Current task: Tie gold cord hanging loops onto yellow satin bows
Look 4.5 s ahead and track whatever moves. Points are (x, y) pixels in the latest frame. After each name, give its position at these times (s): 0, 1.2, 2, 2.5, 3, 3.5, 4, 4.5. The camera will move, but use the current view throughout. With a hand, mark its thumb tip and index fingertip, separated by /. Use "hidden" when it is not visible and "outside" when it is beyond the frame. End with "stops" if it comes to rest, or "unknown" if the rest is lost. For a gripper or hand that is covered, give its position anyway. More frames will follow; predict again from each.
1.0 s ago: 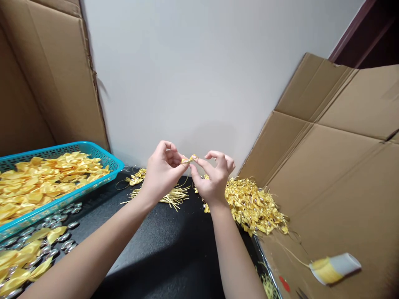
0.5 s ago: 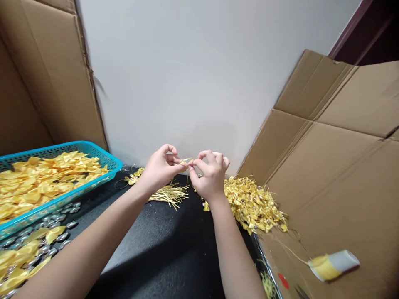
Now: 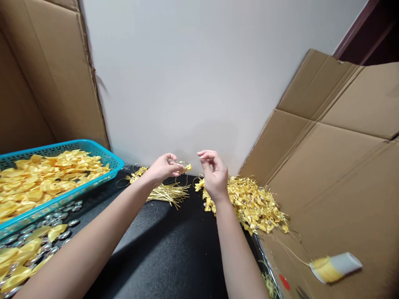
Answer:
yellow satin bow with silver bell: (186, 167) (189, 178) (187, 179) (187, 181) (198, 205) (191, 239) (193, 244) (194, 244)
thin gold cord: (193, 174) (227, 167) (236, 169) (239, 170) (209, 216) (184, 269) stops
left hand: (186, 169)/(177, 159) (188, 180)/(180, 170) (188, 181)/(178, 172) (187, 183)/(178, 173) (199, 206)/(194, 202) (192, 246)/(190, 235) (193, 251)/(189, 244) (192, 248)/(188, 247)
right hand: (202, 158)/(200, 161) (297, 157)/(295, 159) (323, 163)/(319, 168) (325, 164)/(326, 168) (225, 164)/(221, 165) (196, 249)/(193, 249) (195, 256)/(193, 261) (195, 255)/(192, 263)

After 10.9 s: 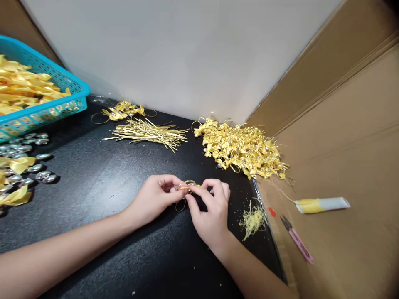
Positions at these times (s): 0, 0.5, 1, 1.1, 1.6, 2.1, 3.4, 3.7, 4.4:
yellow satin bow with silver bell: (190, 187) (191, 188) (187, 175) (185, 173) (185, 171) (185, 174) (183, 201) (184, 201) (182, 188)
thin gold cord: (181, 204) (182, 202) (200, 187) (205, 185) (245, 183) (275, 164) (230, 168) (229, 168) (229, 178)
left hand: (191, 193)/(187, 196) (190, 191)/(187, 193) (185, 179)/(183, 180) (184, 177)/(181, 179) (181, 176)/(181, 177) (181, 178)/(180, 179) (184, 202)/(181, 201) (182, 200)/(181, 198) (186, 180)/(182, 180)
right hand: (191, 193)/(188, 188) (200, 196)/(194, 198) (225, 194)/(222, 193) (239, 200)/(239, 201) outside unknown

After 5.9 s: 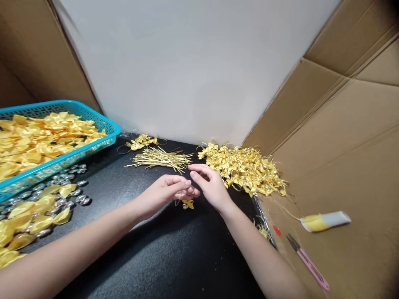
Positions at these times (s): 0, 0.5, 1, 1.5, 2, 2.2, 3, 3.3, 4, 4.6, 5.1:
thin gold cord: (190, 186) (183, 176) (184, 183) (187, 190) (197, 184) (205, 182) (208, 190) (207, 196) (194, 189) (200, 188) (205, 194)
left hand: (194, 183)/(193, 193) (183, 175)/(184, 179) (183, 182)/(183, 188) (188, 184)/(192, 189) (190, 197)/(199, 179) (185, 195)/(197, 187) (191, 185)/(192, 186) (192, 186)/(194, 187) (191, 184)/(194, 185) (189, 185)/(190, 187) (187, 188)/(188, 190)
right hand: (191, 173)/(187, 170) (187, 178)/(180, 176) (185, 182)/(180, 185) (190, 186)/(185, 190) (210, 184)/(210, 190) (223, 178)/(225, 184) (229, 196)/(227, 200) (226, 207)/(224, 205) (194, 194)/(196, 192) (209, 191)/(210, 192) (221, 202)/(222, 203)

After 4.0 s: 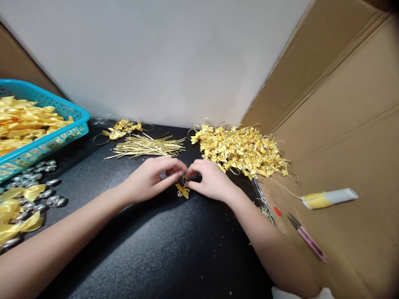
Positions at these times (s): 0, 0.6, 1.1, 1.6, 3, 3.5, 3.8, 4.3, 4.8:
yellow satin bow with silver bell: (183, 191) (183, 191) (182, 188) (182, 188) (181, 185) stops
thin gold cord: (186, 178) (193, 176) (198, 183) (198, 190) (183, 177) stops
left hand: (181, 173)/(185, 174) (179, 175)/(181, 176) (177, 178)/(180, 179) (179, 182)/(180, 183) (176, 179)/(179, 178) (177, 173)/(182, 173) (177, 171)/(179, 172) (184, 178)/(182, 179) (185, 175)/(183, 178)
right hand: (187, 183)/(189, 181) (203, 178)/(204, 180) (217, 189)/(218, 190) (209, 189)/(207, 182) (189, 175)/(187, 180) (194, 178)/(192, 183) (194, 176)/(191, 181) (188, 172)/(186, 177) (188, 171)/(185, 176)

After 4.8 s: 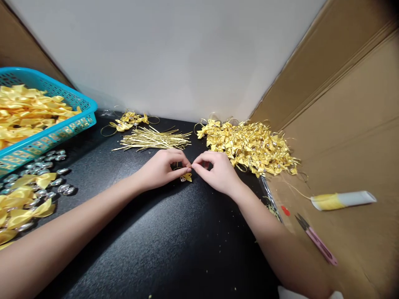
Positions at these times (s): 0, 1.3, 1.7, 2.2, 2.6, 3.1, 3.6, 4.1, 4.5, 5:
yellow satin bow with silver bell: (186, 177) (186, 180) (187, 182) (187, 184) (187, 186) (188, 187) (187, 189) (191, 185) (190, 188) (188, 188)
thin gold cord: (191, 169) (197, 161) (199, 159) (202, 157) (203, 158) (204, 158) (205, 158) (207, 157) (206, 154) (204, 153)
left hand: (192, 169)/(190, 172) (188, 172)/(190, 168) (187, 175)/(192, 170) (187, 177)/(190, 171) (188, 178)/(190, 173) (189, 179)/(189, 176) (189, 181)/(189, 179) (191, 180)/(188, 182) (190, 180)/(191, 175) (196, 175)/(191, 172)
right hand: (194, 165)/(192, 171) (205, 157)/(202, 161) (207, 155)/(204, 159) (213, 149)/(210, 154) (218, 146)/(214, 151) (219, 145)/(216, 150) (222, 143)/(218, 149) (225, 141)/(222, 147) (221, 142)/(219, 147) (217, 137)/(214, 142)

